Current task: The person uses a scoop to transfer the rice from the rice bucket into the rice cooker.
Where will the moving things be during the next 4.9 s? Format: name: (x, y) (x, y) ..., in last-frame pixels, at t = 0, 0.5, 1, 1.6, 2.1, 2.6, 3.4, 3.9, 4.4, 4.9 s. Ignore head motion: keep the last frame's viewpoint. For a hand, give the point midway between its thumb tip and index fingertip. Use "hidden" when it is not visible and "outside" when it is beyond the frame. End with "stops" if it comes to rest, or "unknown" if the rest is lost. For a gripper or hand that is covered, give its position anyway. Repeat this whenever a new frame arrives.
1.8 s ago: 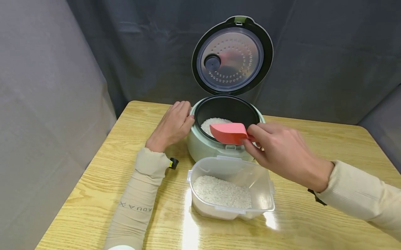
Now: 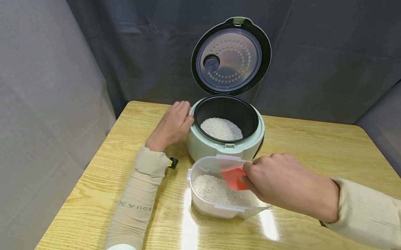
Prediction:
red plastic scoop: (236, 178) (238, 183) (237, 192) (234, 196) (229, 193) (228, 193) (225, 191) (225, 190) (221, 190) (219, 190)
right hand: (256, 178) (261, 184) (249, 188) (246, 192) (243, 191) (241, 193) (239, 190) (239, 191) (237, 193) (229, 194)

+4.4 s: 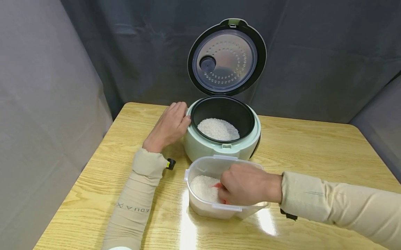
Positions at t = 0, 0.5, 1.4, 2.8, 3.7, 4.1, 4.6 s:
red plastic scoop: (219, 190) (216, 190) (208, 187) (208, 182) (215, 174) (222, 166) (227, 151)
right hand: (234, 192) (226, 193) (228, 184) (229, 180) (237, 174) (248, 169) (252, 155)

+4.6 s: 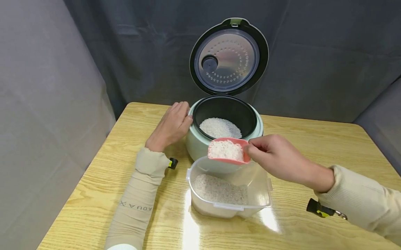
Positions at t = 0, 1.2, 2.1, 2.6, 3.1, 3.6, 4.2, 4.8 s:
red plastic scoop: (229, 151) (240, 112) (242, 106) (239, 106) (239, 105) (236, 114) (230, 124) (234, 134)
right hand: (254, 154) (260, 119) (261, 112) (257, 112) (257, 114) (256, 123) (254, 134) (260, 144)

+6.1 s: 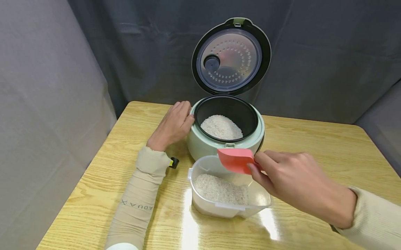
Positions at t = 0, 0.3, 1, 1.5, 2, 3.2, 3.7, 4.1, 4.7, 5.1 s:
red plastic scoop: (237, 160) (232, 165) (230, 177) (231, 183) (228, 188) (223, 188) (219, 186) (217, 187) (214, 186) (211, 185)
right hand: (263, 169) (256, 171) (253, 178) (249, 181) (241, 186) (240, 186) (235, 189) (238, 186) (233, 184) (229, 183)

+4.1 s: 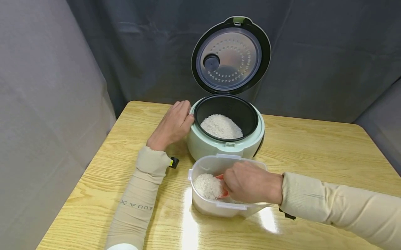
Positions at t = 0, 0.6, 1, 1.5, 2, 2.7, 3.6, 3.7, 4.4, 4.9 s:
red plastic scoop: (217, 187) (214, 186) (211, 185) stops
right hand: (238, 185) (233, 183) (229, 182) (228, 181) (228, 180) (231, 180) stops

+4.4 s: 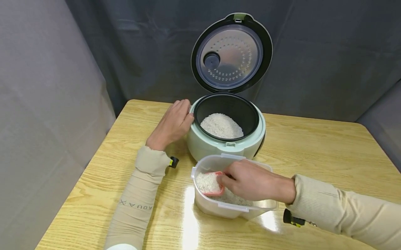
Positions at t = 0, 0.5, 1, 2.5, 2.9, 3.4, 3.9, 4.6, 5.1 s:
red plastic scoop: (211, 184) (211, 184) (211, 184) (213, 180) (214, 180) (216, 178) (223, 173) (237, 153) (245, 130)

